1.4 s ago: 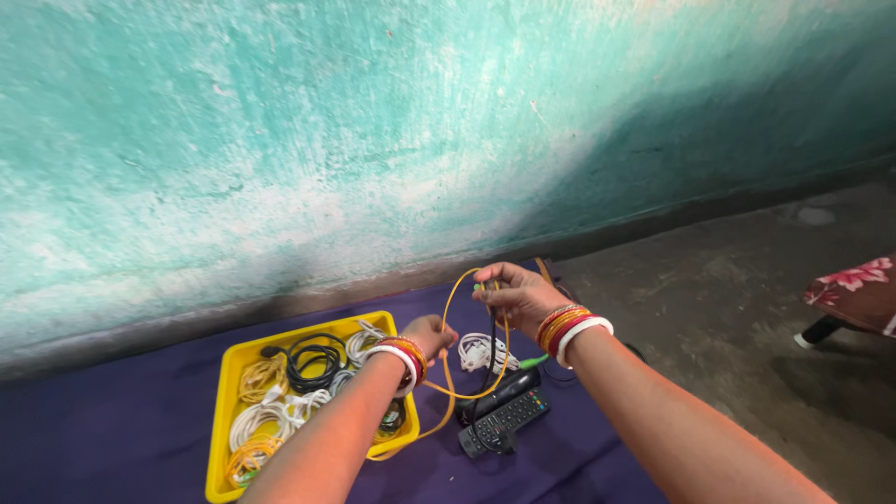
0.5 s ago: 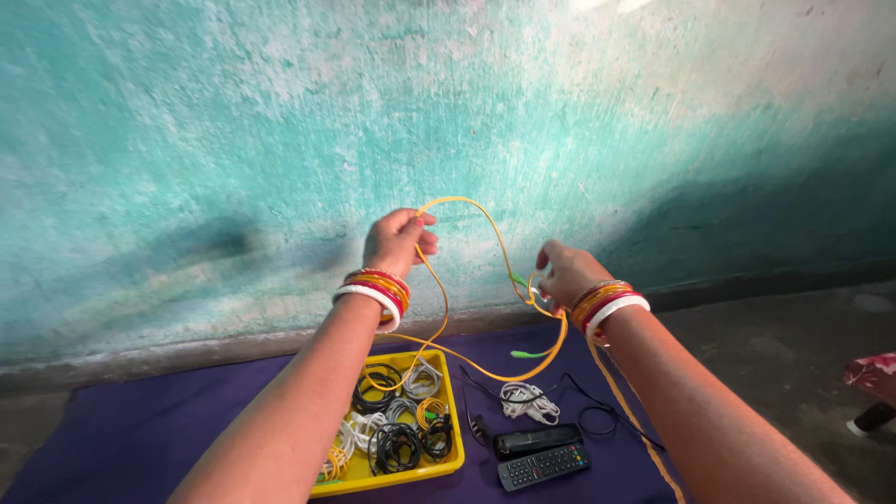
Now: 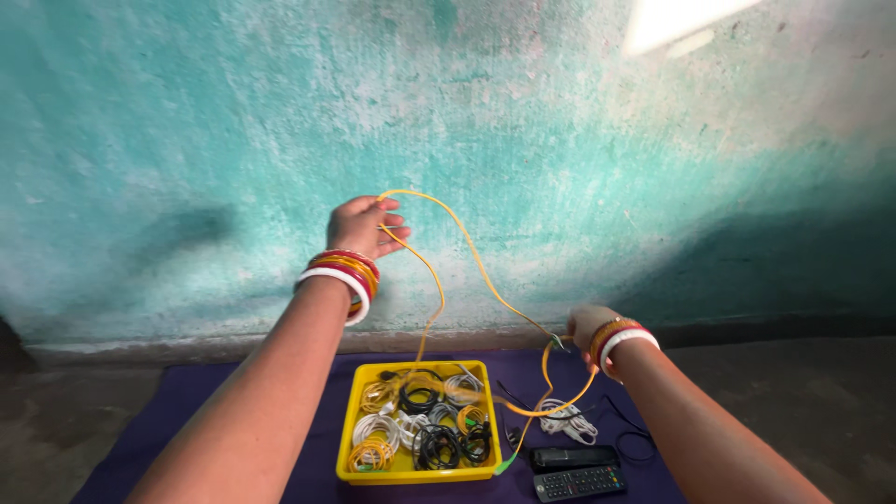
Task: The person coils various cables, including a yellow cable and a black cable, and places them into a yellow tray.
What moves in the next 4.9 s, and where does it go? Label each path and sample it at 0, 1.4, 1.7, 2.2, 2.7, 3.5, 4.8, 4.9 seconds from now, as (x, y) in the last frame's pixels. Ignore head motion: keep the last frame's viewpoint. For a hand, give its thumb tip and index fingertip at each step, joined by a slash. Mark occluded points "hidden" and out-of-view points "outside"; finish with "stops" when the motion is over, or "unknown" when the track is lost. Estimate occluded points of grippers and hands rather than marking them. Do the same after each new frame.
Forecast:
yellow cable with green connectors: (476, 273) (390, 269) (437, 255) (397, 320) (423, 306) (387, 319) (383, 313) (380, 323)
left hand: (383, 204)/(395, 206) (368, 299)/(367, 295) (342, 321)/(336, 325) (361, 314)/(367, 323) (409, 305)/(416, 314) (388, 272)/(391, 267) (392, 264)/(398, 265) (391, 278)/(398, 289)
right hand: (583, 339)/(575, 340) (409, 258)/(391, 250) (486, 238)/(473, 230) (492, 335)/(488, 294) (427, 294)/(424, 291) (393, 356)/(401, 352) (385, 353)/(395, 362) (388, 353)/(397, 354)

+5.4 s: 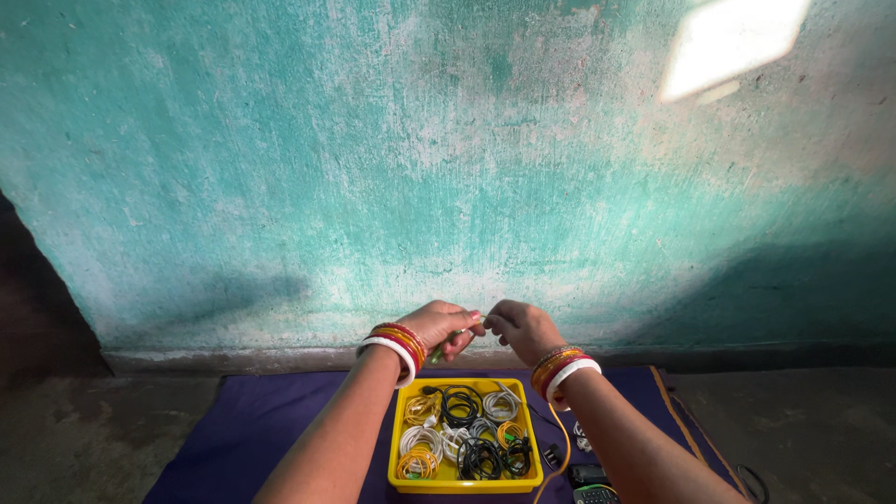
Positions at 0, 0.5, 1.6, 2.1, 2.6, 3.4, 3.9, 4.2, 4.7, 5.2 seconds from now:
yellow cable with green connectors: (469, 330) (452, 313) (462, 316) (432, 321) (459, 346) (468, 308) (459, 308) (448, 310) (454, 351) (478, 323)
left hand: (477, 316)/(479, 336) (448, 274)/(452, 270) (461, 284)/(472, 298) (432, 289)/(439, 295) (475, 308)/(477, 354) (470, 277)/(477, 275) (457, 295)/(465, 282) (448, 286)/(452, 283) (466, 328)/(470, 349) (481, 296)/(488, 316)
right hand: (490, 318)/(490, 323) (454, 366)/(449, 372) (487, 339)/(481, 352) (445, 369)/(447, 367) (481, 328)/(482, 323) (468, 331)/(457, 348) (458, 342)/(455, 358) (435, 384)/(444, 382) (467, 334)/(468, 333) (503, 314)/(495, 329)

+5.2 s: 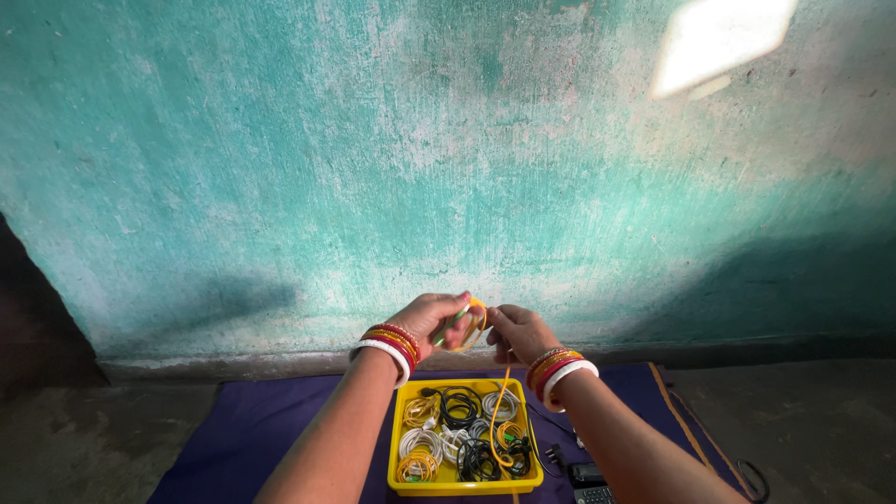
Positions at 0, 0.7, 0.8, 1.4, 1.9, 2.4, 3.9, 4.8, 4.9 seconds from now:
yellow cable with green connectors: (466, 322) (427, 335) (432, 341) (454, 308) (419, 322) (447, 351) (448, 323) (444, 340) (443, 339)
left hand: (469, 295)/(476, 315) (431, 288)/(432, 337) (444, 299)/(441, 347) (447, 282)/(455, 294) (419, 284)/(428, 301) (461, 309)/(459, 350) (438, 307)/(445, 311) (432, 326)/(435, 331) (430, 325)/(434, 331)
right hand: (491, 313)/(484, 328) (436, 340)/(439, 344) (445, 331)/(449, 333) (472, 337)/(460, 347) (432, 355)/(434, 354) (462, 332)/(466, 325) (467, 306)/(462, 318) (497, 325)/(490, 326) (492, 326)/(486, 324)

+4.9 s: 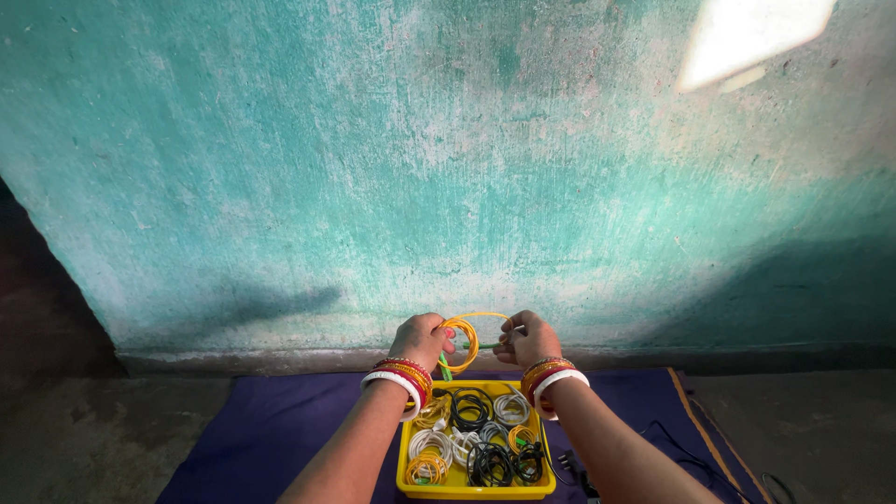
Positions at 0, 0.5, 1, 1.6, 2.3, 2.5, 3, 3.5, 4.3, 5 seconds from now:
yellow cable with green connectors: (459, 343) (457, 338) (452, 333) (439, 327) (433, 321) (441, 321) (452, 325) (459, 322) (463, 321) (429, 332)
left hand: (446, 328)/(451, 334) (446, 327)/(450, 329) (444, 319)/(442, 321) (427, 313)/(428, 319) (416, 308)/(422, 300) (430, 308)/(434, 305) (439, 313)/(446, 310) (445, 308)/(453, 308) (440, 308)/(446, 302) (415, 324)/(423, 311)
right hand: (511, 329)/(504, 328) (492, 330)/(490, 321) (472, 313)/(463, 315) (452, 349)/(464, 333) (516, 333)/(515, 333) (507, 330)/(507, 332) (491, 320)/(478, 323) (489, 318)/(475, 322) (459, 315)/(443, 326) (502, 330)/(479, 324)

